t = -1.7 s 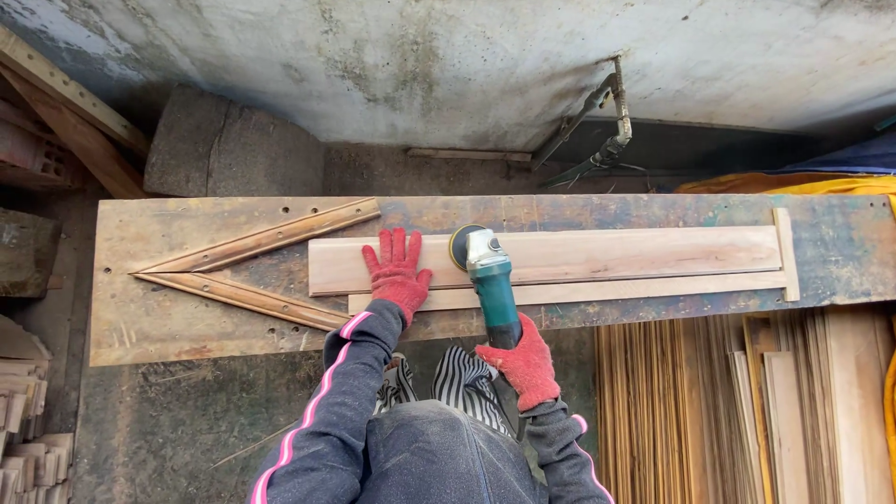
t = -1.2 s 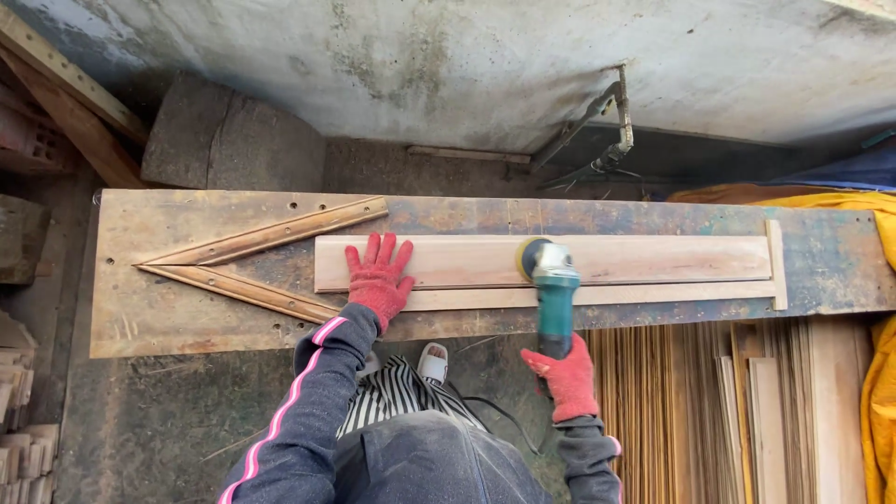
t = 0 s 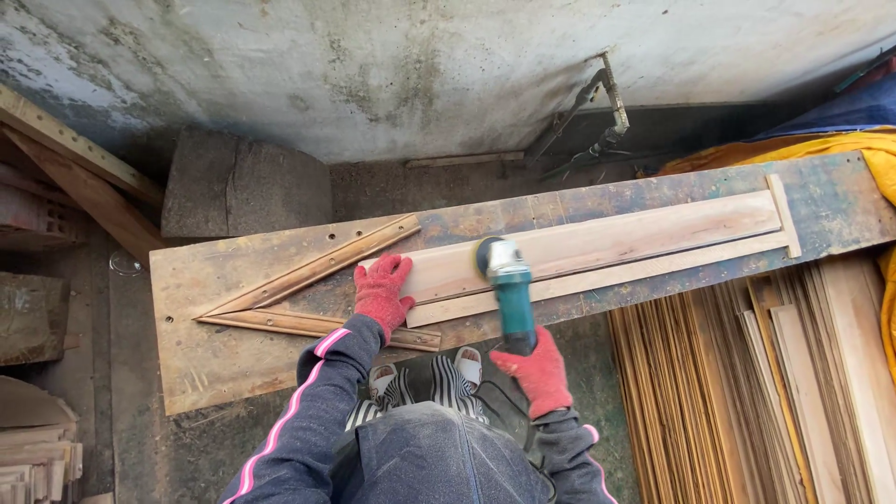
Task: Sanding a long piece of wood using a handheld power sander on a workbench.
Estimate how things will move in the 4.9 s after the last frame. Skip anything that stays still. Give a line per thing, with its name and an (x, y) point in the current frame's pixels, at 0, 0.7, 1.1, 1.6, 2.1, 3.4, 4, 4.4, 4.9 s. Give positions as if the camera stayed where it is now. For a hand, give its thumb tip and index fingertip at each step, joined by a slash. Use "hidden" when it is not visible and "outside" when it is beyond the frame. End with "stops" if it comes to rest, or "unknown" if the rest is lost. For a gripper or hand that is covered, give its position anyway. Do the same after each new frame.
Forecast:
teal handheld power sander: (511, 291) (501, 295) (555, 276) (571, 276) (557, 277) (458, 284) (587, 275) (481, 286) (571, 272)
left hand: (412, 302)/(409, 260) (403, 301)/(396, 258) (400, 303)/(392, 261) (400, 305)/(392, 261) (399, 303)/(391, 260) (398, 300)/(384, 257) stops
right hand: (490, 354)/(523, 334) (484, 357)/(517, 333) (521, 330)/(551, 323) (529, 327)/(557, 322) (521, 330)/(550, 323) (447, 349)/(481, 318) (545, 324)/(575, 321) (472, 348)/(501, 321) (532, 326)/(562, 322)

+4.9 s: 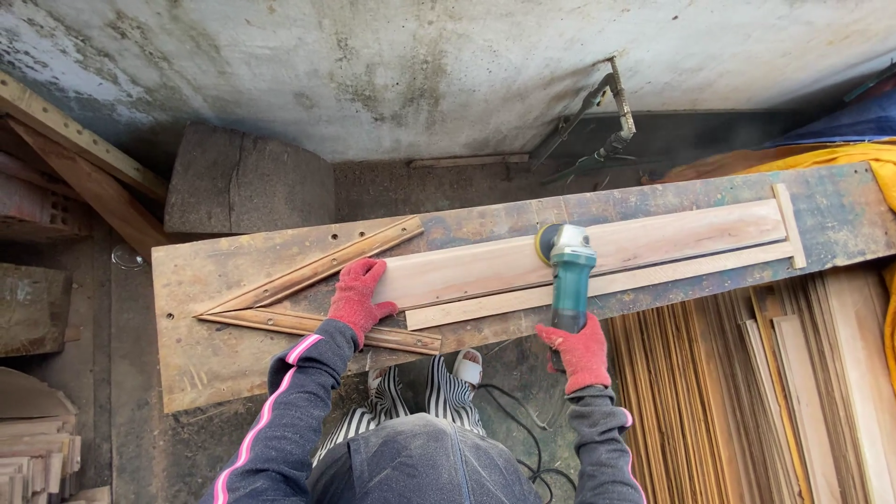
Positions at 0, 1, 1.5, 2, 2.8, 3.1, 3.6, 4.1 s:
teal handheld power sander: (570, 276) (566, 298) (519, 303) (647, 272) (429, 308) (467, 298) (438, 309) (414, 321)
left hand: (393, 308)/(383, 266) (389, 308)/(385, 265) (387, 307)/(385, 266) (357, 320)/(359, 280) (379, 315)/(373, 299) (371, 320)/(368, 304) (369, 327)/(370, 302) (414, 349)/(402, 348)
right hand: (531, 329)/(561, 325) (523, 351)/(555, 346) (508, 367)/(536, 338) (612, 317)/(639, 313) (410, 376)/(451, 341) (428, 371)/(466, 350) (411, 376)/(452, 350) (407, 397)/(443, 357)

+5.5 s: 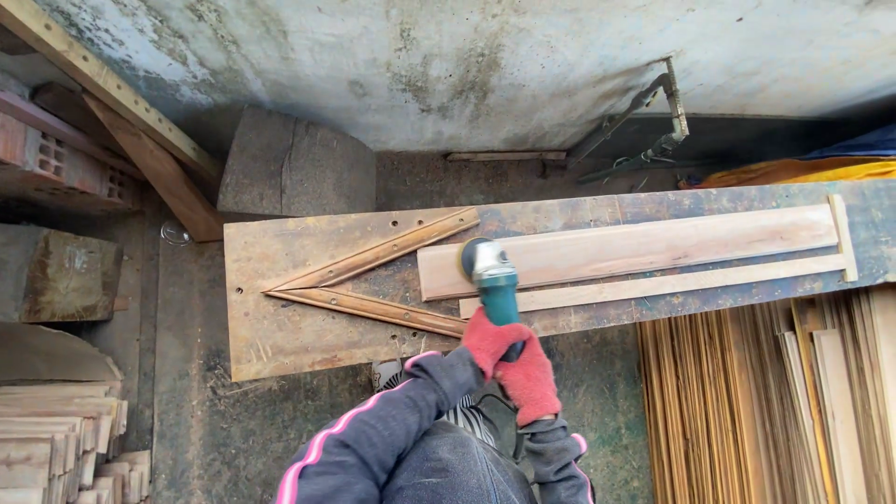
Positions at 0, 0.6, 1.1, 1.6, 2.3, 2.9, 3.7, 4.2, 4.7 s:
teal handheld power sander: (497, 291) (482, 295) (617, 283) (542, 281) (473, 306) (606, 285) (449, 303) (454, 308) (463, 307)
left hand: (528, 331)/(505, 316) (526, 334)/(498, 321) (639, 326)/(606, 305) (578, 320)/(548, 303) (520, 340)/(497, 327) (639, 329)/(606, 315) (506, 325)/(476, 318) (505, 323)/(477, 317) (511, 333)/(491, 326)
right hand: (490, 364)/(511, 339) (484, 365)/(508, 339) (594, 345)/(615, 333) (540, 347)/(559, 322) (499, 381)/(511, 341) (597, 360)/(616, 331) (487, 368)/(498, 330) (483, 373)/(490, 338) (497, 379)/(504, 338)

